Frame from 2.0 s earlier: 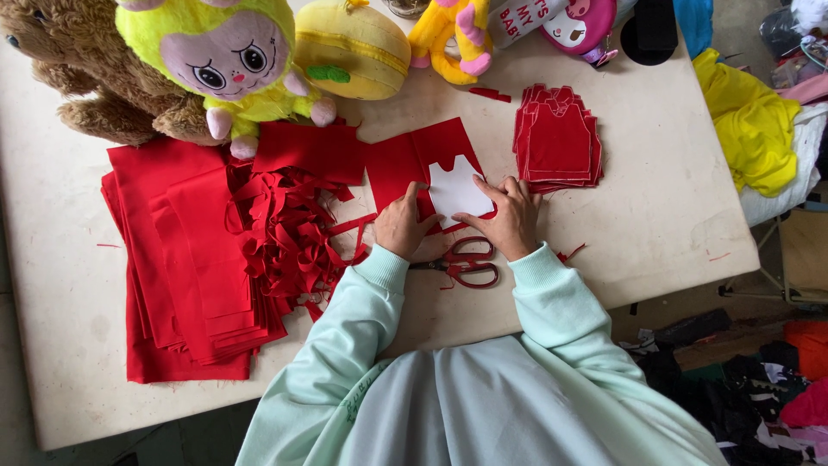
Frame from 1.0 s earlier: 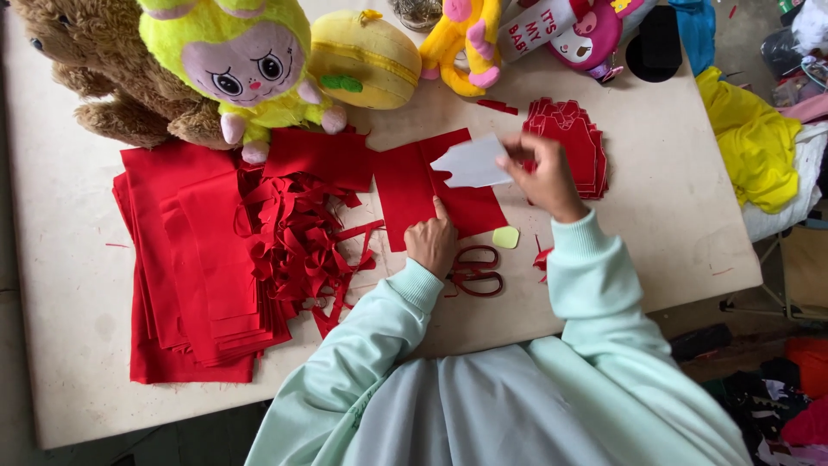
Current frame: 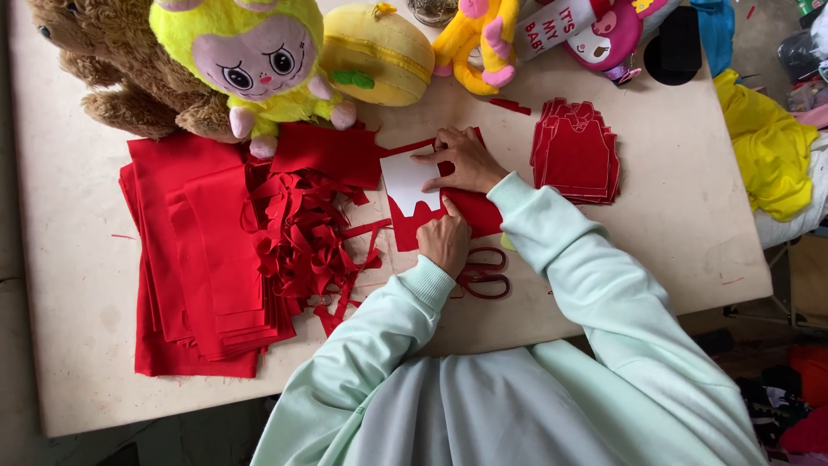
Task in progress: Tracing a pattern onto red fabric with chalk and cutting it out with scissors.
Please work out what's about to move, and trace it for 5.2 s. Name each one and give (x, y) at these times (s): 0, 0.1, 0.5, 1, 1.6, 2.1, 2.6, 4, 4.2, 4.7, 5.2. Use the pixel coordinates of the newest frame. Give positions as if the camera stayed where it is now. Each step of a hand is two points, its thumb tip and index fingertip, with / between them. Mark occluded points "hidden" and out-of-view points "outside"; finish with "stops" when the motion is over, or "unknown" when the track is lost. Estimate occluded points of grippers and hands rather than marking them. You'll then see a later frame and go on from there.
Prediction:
white paper vest pattern: (410, 180) (411, 178) (414, 178) (412, 177) (413, 178) (412, 177) (440, 166) (475, 201) stops
left hand: (454, 233)/(444, 205) (454, 234)/(444, 205) (459, 234)/(446, 206) (458, 234)/(445, 206) (461, 233)/(443, 206) (460, 234)/(443, 205) (452, 233)/(442, 202) (436, 229)/(442, 204) (435, 228)/(442, 205) (434, 217)/(440, 205) (447, 220)/(439, 199)
right hand: (422, 188)/(415, 162) (422, 188)/(417, 159) (424, 187)/(420, 159) (422, 186)/(417, 158) (422, 187)/(418, 158) (422, 186)/(418, 158) (475, 182)/(455, 171) (488, 225)/(470, 221) stops

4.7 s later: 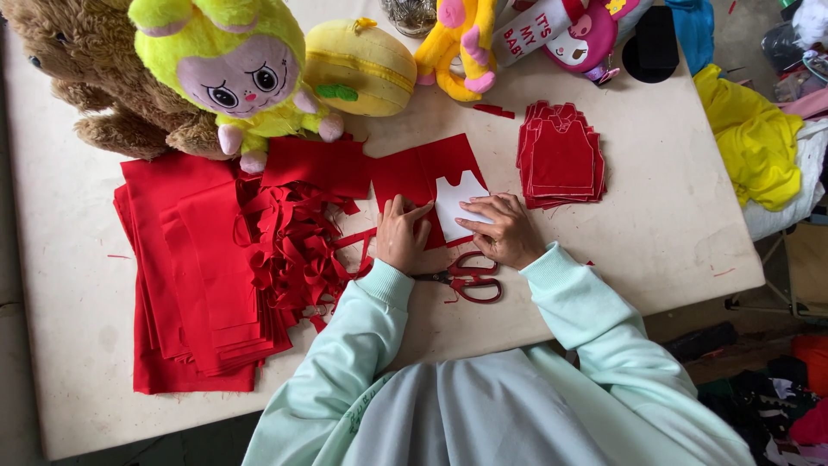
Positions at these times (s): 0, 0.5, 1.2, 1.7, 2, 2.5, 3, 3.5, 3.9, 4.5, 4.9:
right hand: (478, 229)/(460, 226) (478, 230)/(459, 225) (473, 221)/(474, 212) (474, 220)/(473, 212) (472, 223)/(471, 213) (471, 224)/(470, 213) (469, 225)/(469, 211) (469, 224)/(469, 210) (469, 226)/(480, 191) (469, 226)/(478, 204) (469, 226)/(477, 205)

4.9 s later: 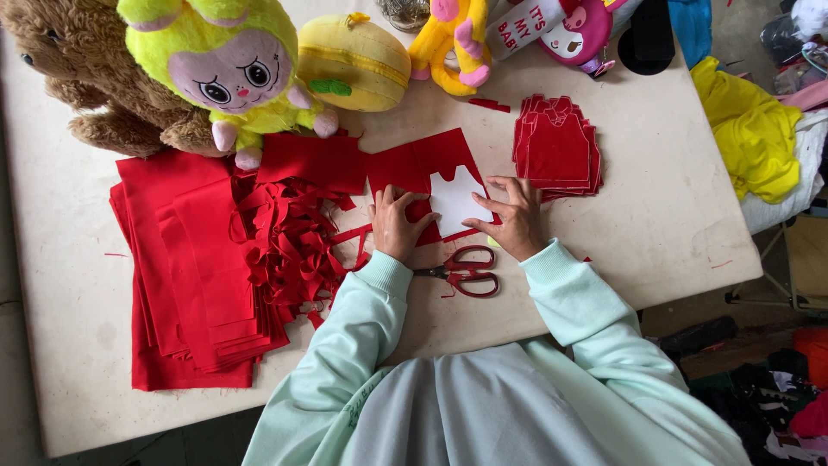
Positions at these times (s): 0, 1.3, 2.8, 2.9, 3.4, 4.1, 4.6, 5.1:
yellow tailor's chalk: (494, 241) (497, 236) (491, 198) (491, 193) (488, 181) (487, 177) (485, 177) (476, 168)
left hand: (435, 216)/(423, 199) (460, 217)/(462, 201) (478, 219)/(470, 196) (478, 219)/(470, 197) (479, 218)/(472, 195) (481, 218)/(478, 193) stops
right hand: (465, 221)/(473, 199) (500, 252)/(504, 226) (491, 205)/(494, 204) (490, 201)/(494, 200) (487, 188)/(490, 185) (488, 182)/(488, 183) (488, 179)/(487, 179) (476, 173)/(479, 173)

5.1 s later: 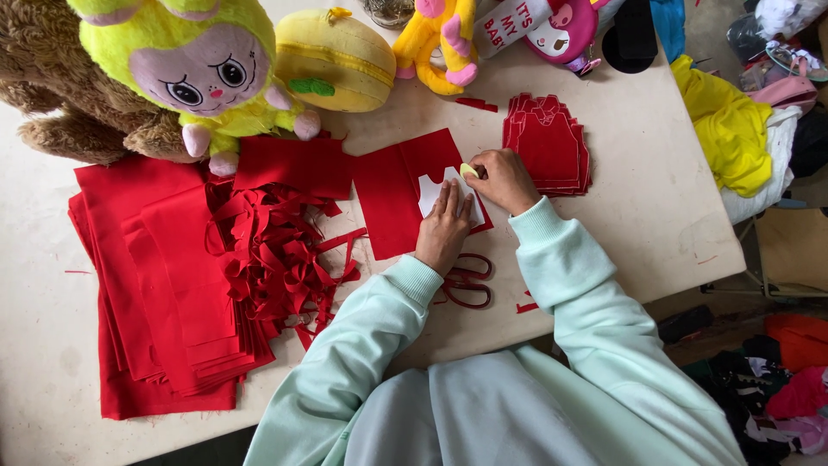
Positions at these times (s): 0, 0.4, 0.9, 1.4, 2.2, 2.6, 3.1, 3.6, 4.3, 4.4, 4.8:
yellow tailor's chalk: (468, 171) (462, 162) (458, 158) (450, 158) (450, 159) (455, 149) (451, 158) (447, 165) (438, 175) stops
right hand: (468, 176)/(470, 176) (460, 167)/(464, 167) (456, 163)/(460, 164) (453, 160)/(451, 155) (453, 162)/(450, 156) (460, 154)/(457, 147) (456, 158)/(454, 156) (451, 153)/(447, 164) (445, 176)/(448, 176) stops

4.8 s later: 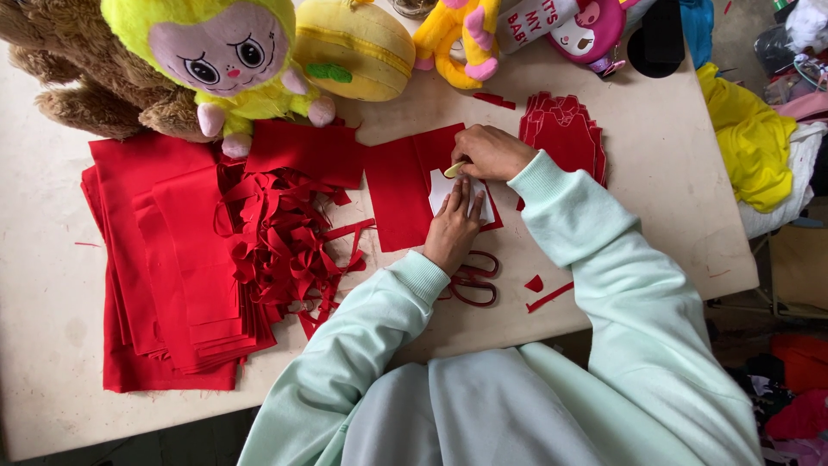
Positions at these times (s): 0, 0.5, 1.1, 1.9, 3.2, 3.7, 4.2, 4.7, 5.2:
yellow tailor's chalk: (454, 168) (448, 168) (447, 159) (436, 161) (431, 164) (436, 163) (431, 167) (434, 180) (432, 195)
left hand: (483, 221)/(482, 194) (483, 222)/(482, 194) (483, 221)/(481, 192) (484, 220)/(481, 194) (482, 220)/(482, 194) (485, 220)/(483, 194) (485, 219)/(483, 194) (489, 219)/(482, 196) (500, 222)/(484, 199)
right hand: (459, 170)/(465, 169) (449, 173)/(455, 172) (447, 166)/(450, 162) (442, 165)/(440, 158) (439, 168)/(438, 162) (442, 160)/(440, 162) (435, 155)/(433, 165) (429, 166)/(438, 178) (438, 188)/(440, 195)

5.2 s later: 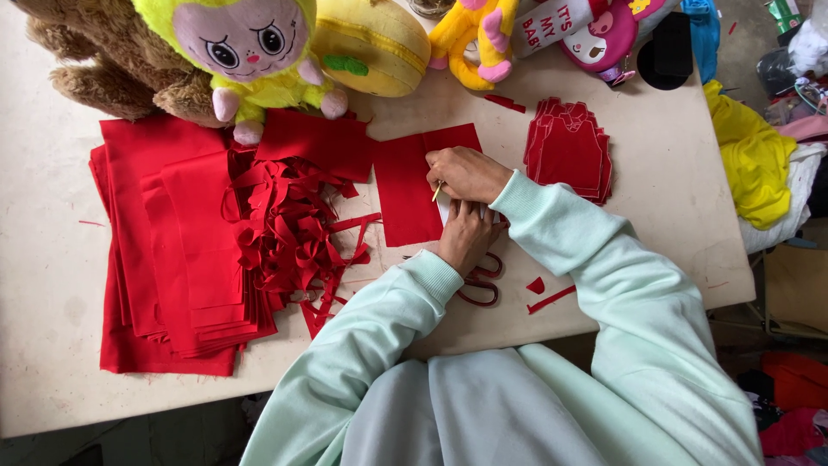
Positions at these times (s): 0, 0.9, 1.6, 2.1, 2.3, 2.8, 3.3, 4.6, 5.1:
yellow tailor's chalk: (437, 192) (437, 192) (441, 212) (443, 227) (432, 217) (506, 198) (509, 208) (499, 220) (473, 224)
left hand: (503, 223)/(487, 199) (508, 230)/(488, 199) (502, 229)/(483, 234) (507, 221)/(486, 234) (505, 229)/(484, 219) (452, 201)/(474, 197) (455, 214)/(470, 206) stops
right hand: (443, 185)/(445, 191) (440, 184)/(440, 188) (446, 201)/(449, 208) (445, 214)/(448, 224) (441, 213)/(436, 216) (512, 205)/(510, 195) (512, 218)/(511, 198) (506, 225)/(501, 220) (483, 229)/(480, 226)

